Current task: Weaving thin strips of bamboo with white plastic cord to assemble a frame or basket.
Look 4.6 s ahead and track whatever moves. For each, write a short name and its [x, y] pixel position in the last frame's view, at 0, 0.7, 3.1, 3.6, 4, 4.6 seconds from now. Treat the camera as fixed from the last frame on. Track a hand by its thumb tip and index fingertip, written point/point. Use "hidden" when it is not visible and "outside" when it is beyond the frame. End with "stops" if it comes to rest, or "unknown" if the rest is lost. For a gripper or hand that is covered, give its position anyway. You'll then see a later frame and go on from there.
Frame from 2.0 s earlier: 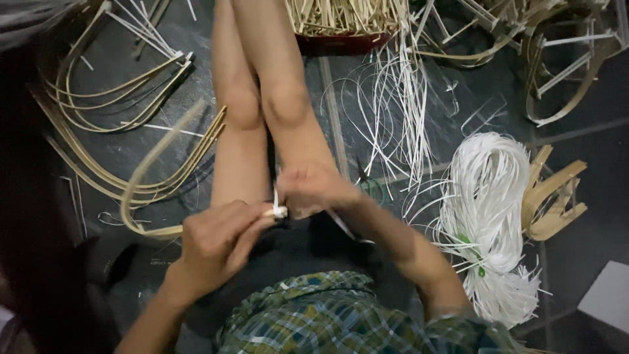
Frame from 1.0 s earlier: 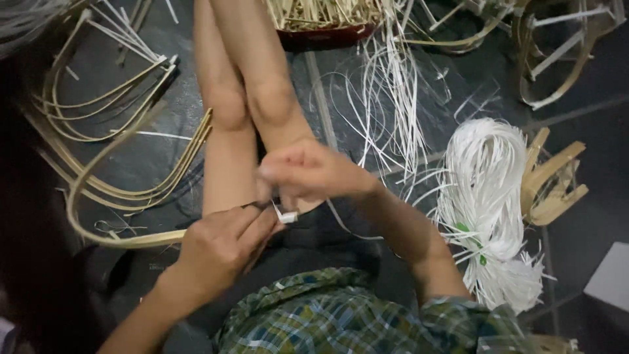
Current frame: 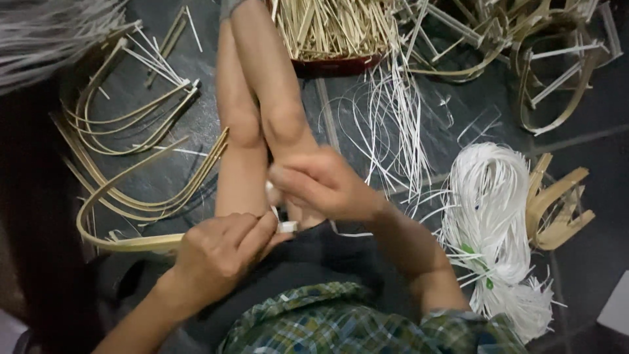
curved bamboo strips bound at one end: [90, 239] [111, 194] [222, 87] [256, 90] [250, 101] [225, 105]
white plastic cord strand: [273, 197] [281, 192] [321, 158] [253, 148] [242, 181] [244, 113]
left hand: [281, 238]/[267, 222] [285, 230]/[293, 209] [160, 107]/[165, 99] [229, 154]/[230, 139] [230, 171]/[229, 153] [226, 171]/[221, 157]
right hand: [279, 175]/[275, 188] [280, 180]/[278, 200] [621, 182]/outside [263, 170]/[255, 131] [260, 187]/[253, 173] [279, 77]/[277, 63]

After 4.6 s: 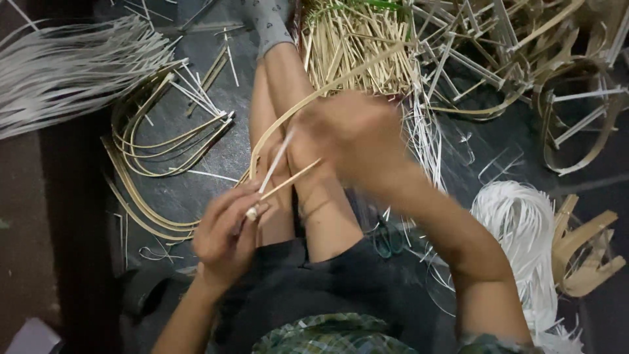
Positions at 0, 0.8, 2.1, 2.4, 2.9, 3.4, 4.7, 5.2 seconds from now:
curved bamboo strips bound at one end: [263, 148] [274, 136] [260, 144] [260, 145] [289, 138] [276, 149] [301, 120] [277, 146]
white plastic cord strand: [280, 155] [263, 187] [267, 159] [294, 174] [314, 164] [283, 191] [291, 168] [334, 207]
left hand: [259, 206]/[256, 194] [264, 207]/[259, 190] [252, 196]/[246, 184] [239, 189]/[237, 177] [271, 182]/[269, 168] [276, 185]/[272, 170] [261, 168]/[262, 149] [278, 178]/[282, 167]
right hand: [313, 126]/[312, 114] [258, 176]/[268, 171] [282, 145]/[282, 130] [361, 123]/[356, 104] [337, 154]/[321, 113] [285, 193]/[285, 180] [297, 179]/[286, 161] [355, 210]/[355, 197]

